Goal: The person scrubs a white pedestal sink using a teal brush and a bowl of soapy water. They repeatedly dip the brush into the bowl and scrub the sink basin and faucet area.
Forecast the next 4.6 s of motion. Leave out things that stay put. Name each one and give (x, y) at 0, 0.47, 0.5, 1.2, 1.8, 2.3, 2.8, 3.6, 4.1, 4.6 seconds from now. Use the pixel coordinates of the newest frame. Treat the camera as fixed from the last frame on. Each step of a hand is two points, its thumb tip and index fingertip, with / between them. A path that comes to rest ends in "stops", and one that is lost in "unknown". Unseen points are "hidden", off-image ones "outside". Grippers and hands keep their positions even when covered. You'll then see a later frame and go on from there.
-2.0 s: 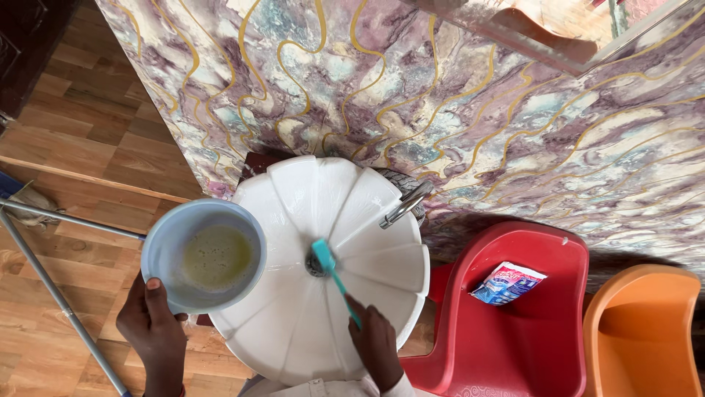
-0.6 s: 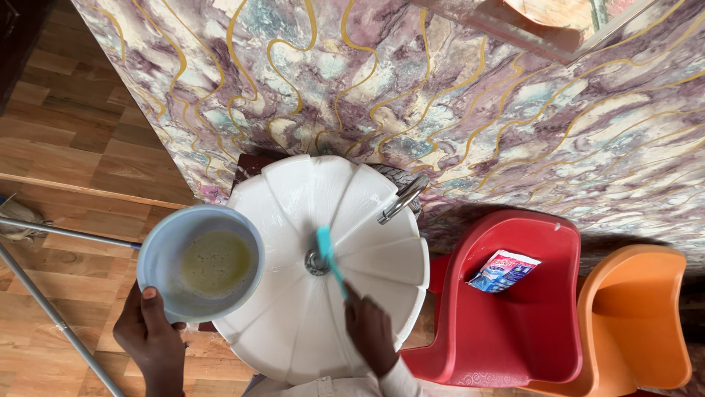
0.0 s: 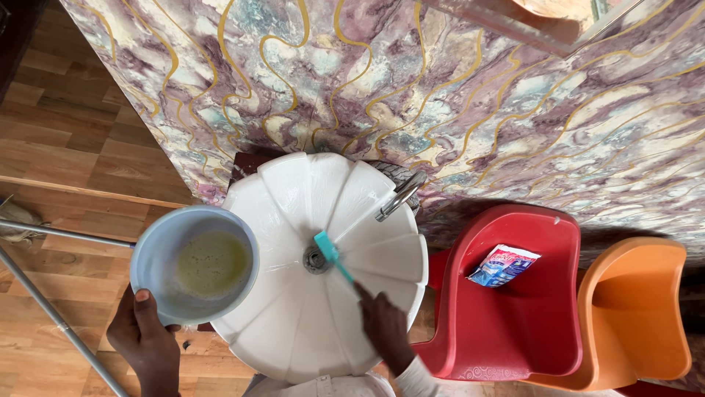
teal scrub brush: (342, 269) (367, 246) (365, 248) (380, 236) (342, 263) (357, 259) (341, 266) (332, 288) (375, 274) (385, 265)
right hand: (362, 300)/(358, 278) (396, 271)/(384, 250) (395, 275)/(382, 254) (397, 270)/(391, 247) (365, 297)/(358, 272) (379, 290)/(373, 266) (357, 297)/(354, 272) (360, 326)/(353, 297) (387, 317)/(391, 291) (387, 301)/(396, 293)

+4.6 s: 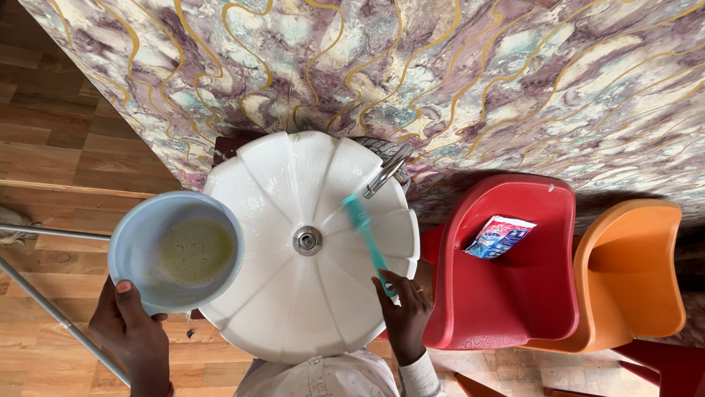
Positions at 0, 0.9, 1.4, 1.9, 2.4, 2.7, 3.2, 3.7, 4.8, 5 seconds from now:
teal scrub brush: (371, 245) (385, 294) (377, 268) (346, 275) (329, 272) (344, 315) (340, 314) (320, 273) (305, 289) (294, 303)
left hand: (118, 277)/(142, 270) (117, 275)/(146, 276) (116, 275)/(149, 281) (115, 282)/(138, 272) (113, 283)/(135, 268) (117, 283)/(137, 266) (139, 281)/(134, 256) (122, 281)/(132, 260) (117, 284)/(136, 266) (116, 284)/(133, 265)
right hand: (374, 281)/(383, 273) (383, 303)/(383, 315) (399, 272)/(379, 269) (376, 270)/(361, 286) (330, 277)/(334, 283) (358, 302)/(355, 317) (355, 305)/(350, 313) (321, 297)/(319, 298) (315, 313)/(306, 308) (309, 318)/(299, 315)

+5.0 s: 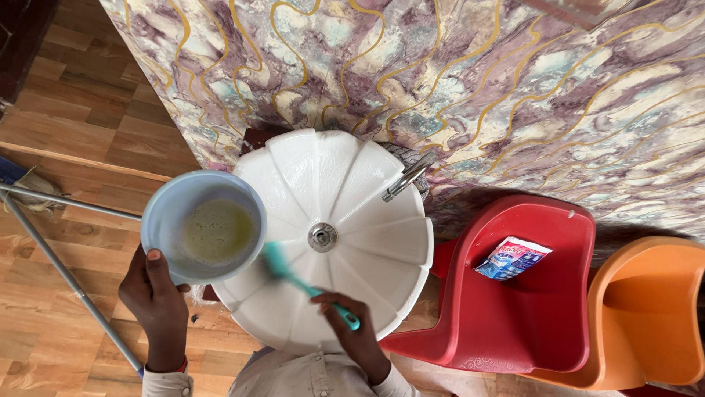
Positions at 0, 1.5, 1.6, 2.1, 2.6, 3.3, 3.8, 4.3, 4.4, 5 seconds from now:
light blue plastic bowl: (204, 227) (203, 230) (202, 230) (206, 230) (215, 227) (222, 220) (212, 217) (202, 238) (200, 238) (214, 241)
teal scrub brush: (310, 290) (292, 214) (296, 213) (311, 241) (324, 263) (311, 251) (317, 243) (295, 216) (309, 238) (306, 228)
left hand: (150, 246)/(165, 233) (150, 251)/(165, 241) (148, 251)/(167, 246) (152, 253)/(166, 239) (164, 253)/(169, 239) (167, 242)/(169, 227) (158, 242)/(165, 226) (146, 266)/(155, 250) (143, 268)/(153, 251) (159, 266)/(168, 252)
right hand: (322, 306)/(313, 301) (297, 246)/(292, 242) (301, 246)/(296, 240) (317, 269)/(312, 261) (332, 290)/(325, 282) (285, 241)/(278, 235) (298, 238)/(292, 233) (312, 245)/(299, 233) (323, 265)/(314, 253) (320, 255)/(311, 249)

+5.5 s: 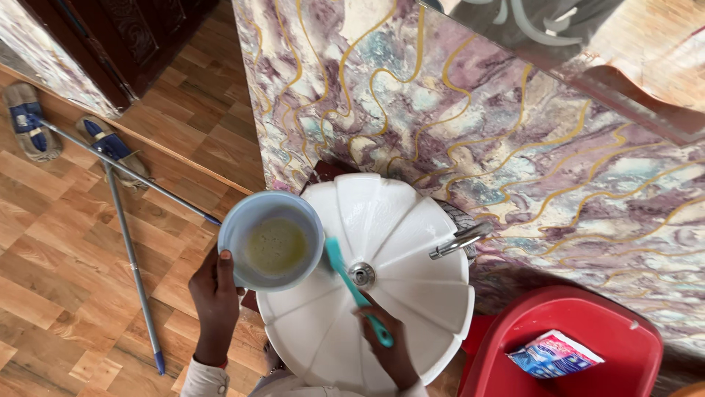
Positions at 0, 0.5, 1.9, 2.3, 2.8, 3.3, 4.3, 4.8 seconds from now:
teal scrub brush: (356, 292) (384, 288) (365, 298) (371, 240) (371, 302) (371, 297) (430, 286) (376, 329)
right hand: (359, 321)/(354, 313) (383, 316)/(380, 305) (361, 331)/(360, 321) (365, 271)/(364, 256) (368, 331)/(369, 314) (362, 327)/(362, 317) (419, 312)/(422, 298) (383, 354)/(379, 339)

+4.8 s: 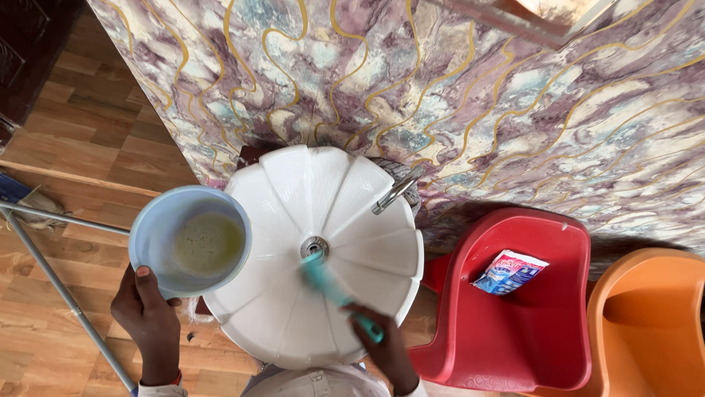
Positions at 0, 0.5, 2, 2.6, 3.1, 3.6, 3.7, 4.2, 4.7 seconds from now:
teal scrub brush: (342, 299) (325, 326) (327, 283) (331, 289) (319, 284) (309, 276) (295, 292) (313, 279) (280, 244)
left hand: (140, 263)/(154, 253) (142, 262)/(161, 255) (139, 270)/(157, 256) (140, 269)/(162, 262) (135, 269)/(159, 260) (140, 269)/(162, 262) (144, 270)/(168, 264) (147, 270)/(165, 260) (143, 273)/(161, 261)
right hand: (353, 320)/(347, 308) (344, 349)/(336, 335) (327, 307)/(326, 298) (335, 308)/(330, 299) (320, 308)/(314, 296) (315, 302)/(308, 289) (308, 311)/(298, 299) (320, 304)/(314, 290) (282, 278)/(278, 265)

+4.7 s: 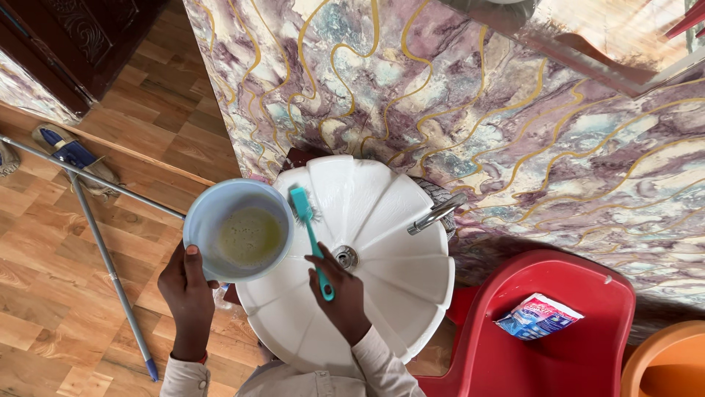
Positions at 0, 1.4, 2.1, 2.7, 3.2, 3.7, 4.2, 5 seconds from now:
light blue plastic bowl: (238, 230) (238, 232) (238, 232) (243, 232) (236, 232) (233, 232) (235, 232) (345, 224)
teal scrub brush: (314, 241) (339, 245) (320, 298) (317, 319) (352, 323) (392, 286) (348, 263) (401, 283)
left hand: (189, 244)/(204, 236) (189, 245)/(204, 239) (190, 248)/(204, 239) (196, 249)/(212, 246) (191, 251)/(205, 242) (185, 250)/(200, 243) (187, 244)/(201, 238) (304, 221)/(309, 214)
right hand: (310, 275)/(308, 262) (337, 275)/(334, 261) (326, 327)/(319, 312) (331, 347)/(323, 333) (357, 345)/(351, 333) (380, 314)/(380, 301) (350, 289)/(346, 275) (396, 284)/(394, 272)

